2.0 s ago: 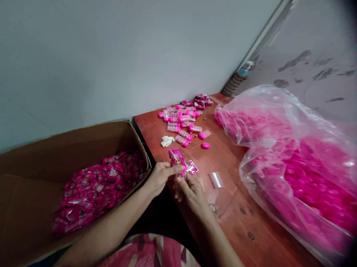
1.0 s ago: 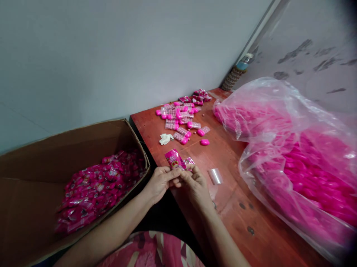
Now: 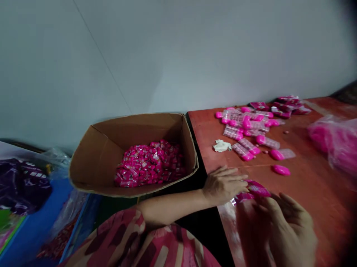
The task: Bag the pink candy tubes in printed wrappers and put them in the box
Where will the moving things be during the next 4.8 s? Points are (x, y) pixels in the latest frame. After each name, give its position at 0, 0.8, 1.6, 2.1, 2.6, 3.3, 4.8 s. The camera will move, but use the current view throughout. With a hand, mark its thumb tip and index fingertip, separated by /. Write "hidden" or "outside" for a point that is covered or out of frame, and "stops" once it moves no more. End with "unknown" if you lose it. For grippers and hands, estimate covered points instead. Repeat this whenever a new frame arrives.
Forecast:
pink printed wrapper: (254, 190) (234, 181) (217, 166) (224, 164) (231, 168) (240, 169) hidden
pink-capped candy tube: (243, 151) (243, 151) (253, 166) (245, 184) (241, 188) (239, 188) hidden
left hand: (249, 191)/(253, 188) (238, 179)/(233, 185) (221, 165)/(219, 166) (225, 160)/(223, 161) (234, 166)/(232, 167) (249, 174)/(242, 177) (234, 162)/(232, 150)

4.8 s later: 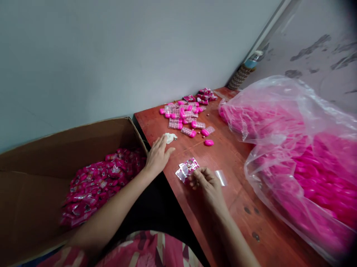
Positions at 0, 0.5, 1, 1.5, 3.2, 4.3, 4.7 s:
pink printed wrapper: hidden hidden (196, 165) (188, 167) (170, 157) (181, 164) (183, 162)
pink-capped candy tube: (208, 131) (208, 131) (208, 131) (208, 131) hidden (188, 182) (190, 181)
left hand: (173, 150)/(170, 140) (192, 169)/(195, 159) (193, 171)/(195, 162) (187, 167)/(188, 173) (170, 152)/(170, 156) (181, 161)/(183, 166) (191, 171)/(190, 180)
right hand: (195, 171)/(195, 175) (204, 173)/(203, 176) (200, 166)/(204, 161) (192, 166)/(197, 162) unknown

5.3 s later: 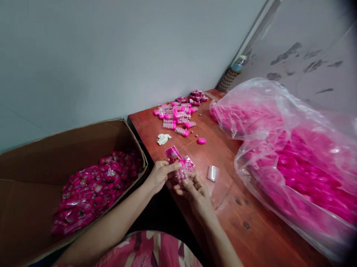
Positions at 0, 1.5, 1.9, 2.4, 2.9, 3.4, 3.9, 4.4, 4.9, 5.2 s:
pink printed wrapper: hidden (188, 163) (176, 164) (162, 160) (155, 151) (168, 149) (174, 147) (179, 150) (162, 154) hidden
pink-capped candy tube: (182, 131) (182, 131) (182, 131) (182, 146) (181, 143) (175, 163) (179, 163) (179, 164) (167, 160) hidden
left hand: (182, 166)/(180, 172) (185, 166)/(185, 159) (177, 163)/(176, 169) (163, 156)/(163, 160) (154, 148)/(155, 150) (168, 146)/(168, 151) (180, 155)/(179, 162) (182, 158)/(181, 166) (163, 162)/(169, 166) (172, 164)/(173, 156)
right hand: (183, 180)/(182, 176) (192, 162)/(195, 157) (182, 135)/(183, 131) (188, 141)/(190, 136) (176, 145)/(178, 147) (171, 164)/(172, 166) (176, 167)/(175, 170) unknown

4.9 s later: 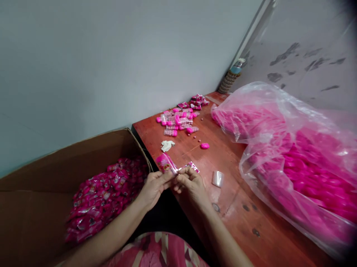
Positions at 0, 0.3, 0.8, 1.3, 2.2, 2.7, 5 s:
pink printed wrapper: hidden hidden (192, 169) (190, 168) (174, 167) (169, 163) (166, 154)
pink-capped candy tube: (171, 133) (171, 133) (171, 133) (171, 133) (171, 133) (171, 133) (172, 170)
left hand: (168, 171)/(173, 174) (177, 172)/(177, 163) (188, 172)/(192, 166) (186, 168)/(189, 171) (174, 163)/(176, 169) (170, 162)/(171, 167) (169, 160)/(170, 169)
right hand: (179, 174)/(183, 173) (200, 169)/(199, 173) (200, 171)/(201, 169) (191, 166)/(198, 161) (191, 167)/(195, 161) (176, 151)/(177, 150) (168, 170)/(168, 176)

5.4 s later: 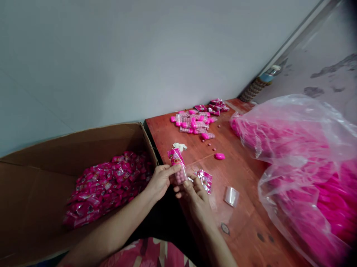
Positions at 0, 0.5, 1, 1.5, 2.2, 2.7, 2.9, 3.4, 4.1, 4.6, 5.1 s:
pink printed wrapper: (177, 159) (155, 163) hidden hidden hidden hidden hidden hidden hidden hidden hidden
pink-capped candy tube: (180, 174) (159, 168) hidden hidden hidden hidden hidden hidden hidden hidden hidden
pink printed wrapper: hidden hidden (207, 178) (211, 177) (192, 169) (183, 170) (180, 166) (185, 164) (195, 167) (189, 165) (182, 171)
pink-capped candy tube: (208, 136) (208, 136) (208, 136) (208, 136) (208, 136) (206, 136) (209, 134) (191, 185) (194, 190) (191, 182) (186, 179)
left hand: (182, 167)/(182, 175) (158, 166)/(169, 171) (206, 182)/(210, 176) (207, 179)/(208, 178) (192, 168)/(191, 171) (184, 164)/(181, 169) (180, 161)/(179, 164) (185, 162)/(184, 165) (198, 177)/(196, 184) (195, 173)/(193, 178) (184, 180)/(186, 182)
right hand: (185, 180)/(184, 175) (202, 175)/(200, 176) (222, 181)/(219, 183) (214, 175)/(219, 169) (204, 175)/(208, 172) (207, 137)/(205, 132) (207, 135)/(206, 134) (194, 183)/(191, 182) (196, 185)/(193, 186) (196, 190)/(198, 182) (193, 186)/(195, 186)

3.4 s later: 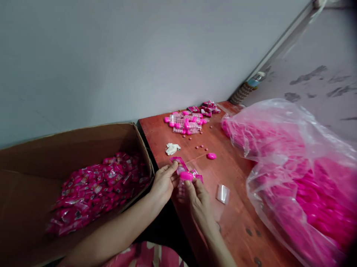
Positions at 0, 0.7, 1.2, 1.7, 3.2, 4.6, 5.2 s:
pink printed wrapper: (179, 165) (189, 167) (182, 165) (176, 171) hidden hidden hidden
pink printed wrapper: hidden hidden hidden hidden (179, 170) (177, 161) (184, 162)
pink-capped candy tube: hidden hidden hidden hidden (179, 130) (189, 181) (187, 180)
left hand: (179, 162)/(178, 166) (192, 177)/(189, 184) (188, 173)/(187, 178) (177, 181)/(180, 182) (182, 172)/(178, 180) (180, 162)/(180, 166) (188, 169)/(186, 174)
right hand: (188, 182)/(185, 182) (190, 184)/(187, 186) (190, 189)/(191, 181) (187, 185)/(189, 185) (191, 145)/(190, 146) (189, 182)/(185, 183) (186, 184)/(184, 185)

